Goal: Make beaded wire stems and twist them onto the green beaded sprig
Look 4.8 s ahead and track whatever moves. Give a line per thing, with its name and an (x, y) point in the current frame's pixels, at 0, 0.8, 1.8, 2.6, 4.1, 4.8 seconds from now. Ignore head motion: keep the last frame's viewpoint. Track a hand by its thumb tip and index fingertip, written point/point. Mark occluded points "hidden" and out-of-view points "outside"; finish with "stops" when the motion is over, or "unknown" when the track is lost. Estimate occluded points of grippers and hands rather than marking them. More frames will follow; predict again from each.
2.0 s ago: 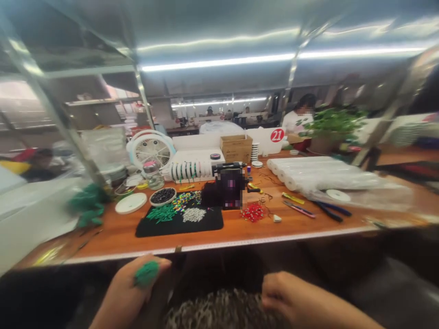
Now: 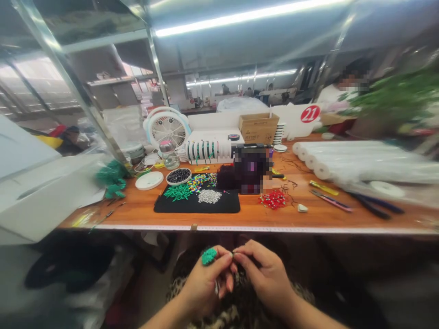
green beaded sprig: (209, 256) (204, 260) (214, 255) (215, 251) (206, 246) (222, 262)
thin green beaded wire stem: (233, 254) (231, 257) (234, 263) (229, 259) hidden hidden
left hand: (232, 252)/(229, 264) (228, 253)/(225, 263) (232, 257)/(232, 264) (228, 257)/(224, 268) (215, 248)/(209, 257) (239, 265)/(234, 277)
right hand: (237, 255)/(234, 262) (237, 257)/(239, 271) (234, 260)/(240, 271) (233, 261)/(233, 273) (234, 283)/(238, 295) (228, 256)/(230, 266)

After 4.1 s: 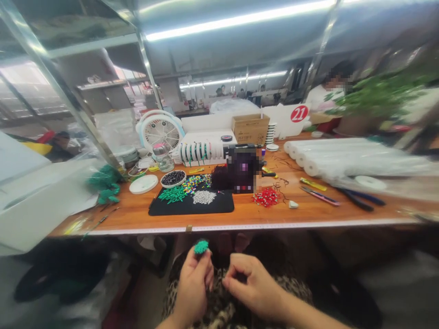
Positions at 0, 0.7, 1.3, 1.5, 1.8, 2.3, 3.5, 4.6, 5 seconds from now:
green beaded sprig: (201, 248) (217, 262) (208, 252) (207, 251) (206, 252) (210, 257) (217, 256) (212, 252) (214, 256)
left hand: (209, 249)/(205, 258) (233, 264)/(229, 276) (221, 255)/(214, 267) (220, 255)/(213, 268) (218, 254)/(216, 265) (219, 259)/(217, 268) (228, 261)/(228, 267) (224, 258)/(218, 268) (222, 260)/(219, 271)
right hand: (229, 283)/(233, 294) (223, 256)/(225, 266) (226, 258)/(225, 269) (224, 267)/(223, 282) (222, 269)/(226, 284) (223, 259)/(225, 272) (225, 255)/(228, 267) (223, 276)/(223, 285) (225, 259)/(224, 270)

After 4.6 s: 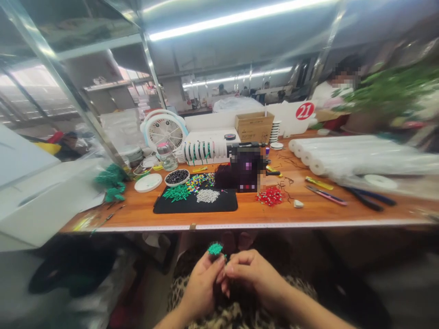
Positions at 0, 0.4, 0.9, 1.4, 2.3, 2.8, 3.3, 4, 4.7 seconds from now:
green beaded sprig: (215, 249) (218, 253) (219, 256) (222, 257) (210, 253) (198, 246) (202, 243) (191, 234) (214, 254)
thin green beaded wire stem: (226, 260) (227, 259) (235, 260) (241, 272) (225, 272) (220, 267) (221, 263) hidden hidden
left hand: (227, 255)/(222, 265) (225, 257)/(223, 268) (229, 259)/(232, 258) (226, 262)/(225, 264) (215, 255)/(213, 260) (207, 248)/(203, 254) (209, 246)/(205, 258) (206, 245)/(204, 249) (231, 254)/(229, 264)
right hand: (226, 273)/(226, 282) (229, 256)/(228, 267) (227, 268)/(223, 259) (231, 272)/(233, 283) (231, 277)/(231, 284) (239, 275)/(245, 289) (253, 282)/(249, 269) (249, 274)/(260, 283) (232, 276)/(236, 285)

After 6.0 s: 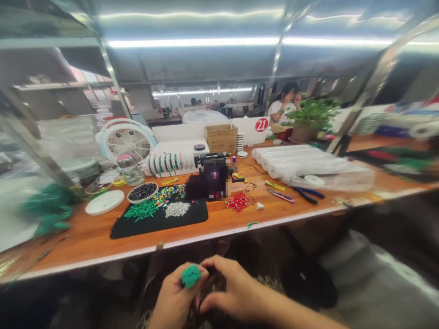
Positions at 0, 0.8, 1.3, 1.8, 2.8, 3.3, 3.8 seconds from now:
green beaded sprig: (191, 275) (193, 274) (190, 272) (187, 270) hidden hidden (176, 267)
left hand: (207, 272)/(201, 288) (203, 280)/(203, 292) unknown
right hand: (203, 304)/(201, 274) (201, 275)/(205, 284) (205, 278)/(207, 285) (205, 279)/(206, 294) (202, 283)/(198, 288) unknown

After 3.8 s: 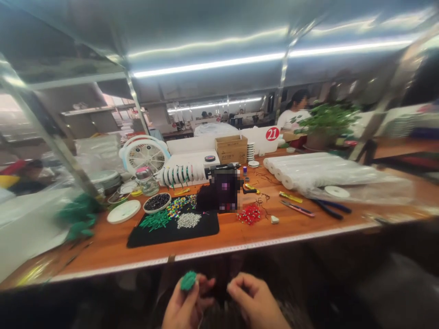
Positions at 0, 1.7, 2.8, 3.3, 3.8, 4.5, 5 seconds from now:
green beaded sprig: (189, 281) hidden (148, 206) (144, 200) (140, 192) (182, 253) (184, 253)
right hand: (226, 287)/(232, 302) (227, 244)/(223, 250) (193, 254)/(197, 265) (195, 251)/(198, 261) (193, 251)/(195, 260) (202, 268)/(204, 275) (203, 265)/(206, 273)

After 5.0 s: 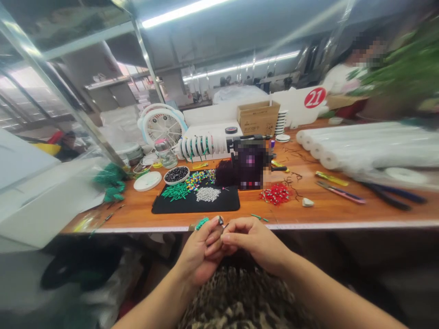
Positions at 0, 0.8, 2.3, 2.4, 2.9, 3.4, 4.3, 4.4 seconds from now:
green beaded sprig: (202, 224) (199, 221) (203, 230) (201, 229) (201, 225) (212, 236) (214, 214) (213, 213)
left hand: (218, 217)/(209, 240) (212, 214)/(209, 229) (222, 221)/(219, 219) (220, 221)/(218, 219) (222, 221)/(221, 239) (227, 243)/(226, 247) (227, 218)/(222, 226) (227, 217)/(222, 222)
right hand: (222, 239)/(224, 245) (219, 229)/(222, 239) (223, 222)/(225, 237) (223, 222)/(225, 237) (223, 225)/(227, 232) (224, 235)/(226, 245) stops

